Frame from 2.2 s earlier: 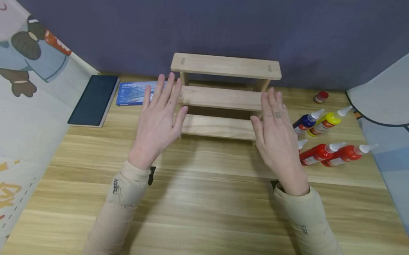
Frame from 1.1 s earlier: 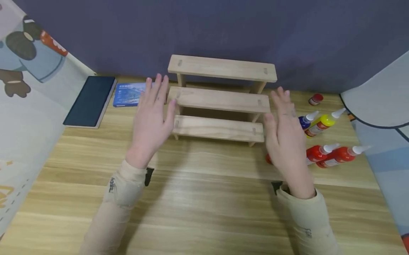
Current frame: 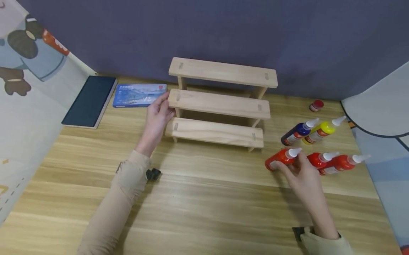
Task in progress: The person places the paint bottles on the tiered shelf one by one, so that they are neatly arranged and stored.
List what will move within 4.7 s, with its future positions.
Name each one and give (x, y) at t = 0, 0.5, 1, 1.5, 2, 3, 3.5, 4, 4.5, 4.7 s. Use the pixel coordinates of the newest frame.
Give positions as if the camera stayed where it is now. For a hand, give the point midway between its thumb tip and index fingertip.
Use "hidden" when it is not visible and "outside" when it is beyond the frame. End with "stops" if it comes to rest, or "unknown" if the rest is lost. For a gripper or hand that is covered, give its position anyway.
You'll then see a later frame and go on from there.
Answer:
orange-red paint bottle: (282, 158) (281, 158) (289, 139) (286, 119) (274, 102) (270, 98) stops
right hand: (284, 156) (284, 157) (291, 137) (290, 113) (279, 94) (275, 88) (291, 89) (323, 104) (332, 129) (329, 136)

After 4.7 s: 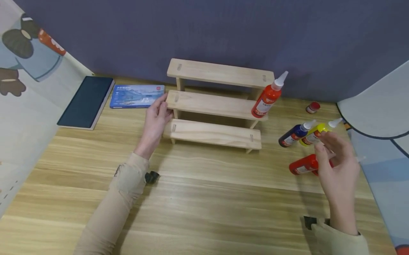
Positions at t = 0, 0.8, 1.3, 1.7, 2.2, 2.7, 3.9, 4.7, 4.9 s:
red paint bottle: (307, 164) (308, 163) (308, 163) (308, 164) (307, 163) (304, 158) (285, 137) (267, 129) (263, 125)
right hand: (326, 137) (320, 154) (314, 156) (314, 156) (314, 156) (311, 151) (287, 133) (271, 123) (266, 119)

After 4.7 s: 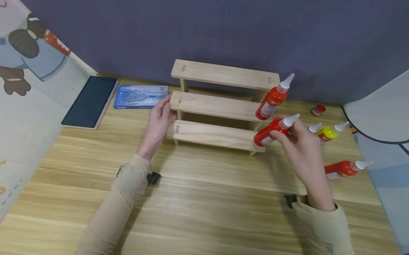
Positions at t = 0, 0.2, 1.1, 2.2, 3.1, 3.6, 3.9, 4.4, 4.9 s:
red paint bottle: (273, 132) (269, 128) (244, 110) (229, 94) stops
right hand: (276, 126) (271, 121) (243, 100) (229, 82) (236, 84) (253, 92) (264, 99) (284, 106) (305, 107)

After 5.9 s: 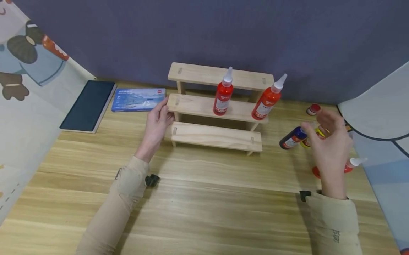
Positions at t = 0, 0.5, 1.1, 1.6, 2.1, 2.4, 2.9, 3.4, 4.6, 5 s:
dark blue paint bottle: (295, 137) (294, 137) (293, 138) (292, 137) (292, 137) (292, 137) (292, 137) (293, 136) (286, 135) (283, 136)
right hand: (317, 116) (309, 124) (302, 130) (301, 132) (301, 132) (301, 132) (301, 132) (302, 131) (295, 131) (292, 131)

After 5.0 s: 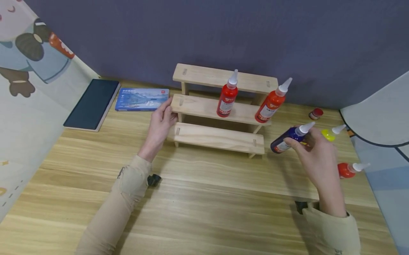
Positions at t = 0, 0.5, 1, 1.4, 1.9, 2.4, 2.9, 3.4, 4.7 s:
dark blue paint bottle: (289, 139) (284, 136) (274, 134) (269, 132) (258, 127) (239, 122) (226, 119) (215, 115) (198, 99)
right hand: (295, 135) (289, 131) (279, 129) (273, 125) (260, 120) (240, 116) (226, 112) (214, 107) (194, 91)

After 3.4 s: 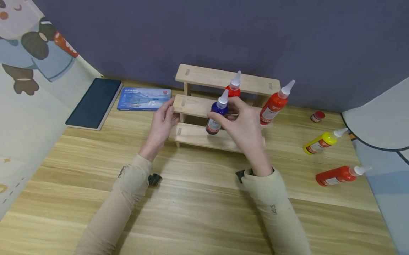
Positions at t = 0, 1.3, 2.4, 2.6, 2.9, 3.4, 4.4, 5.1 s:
dark blue paint bottle: (217, 115) (201, 100) (188, 92) stops
right hand: (217, 108) (197, 92) (184, 84) (184, 83) (183, 82) (185, 81) (200, 90) (221, 98)

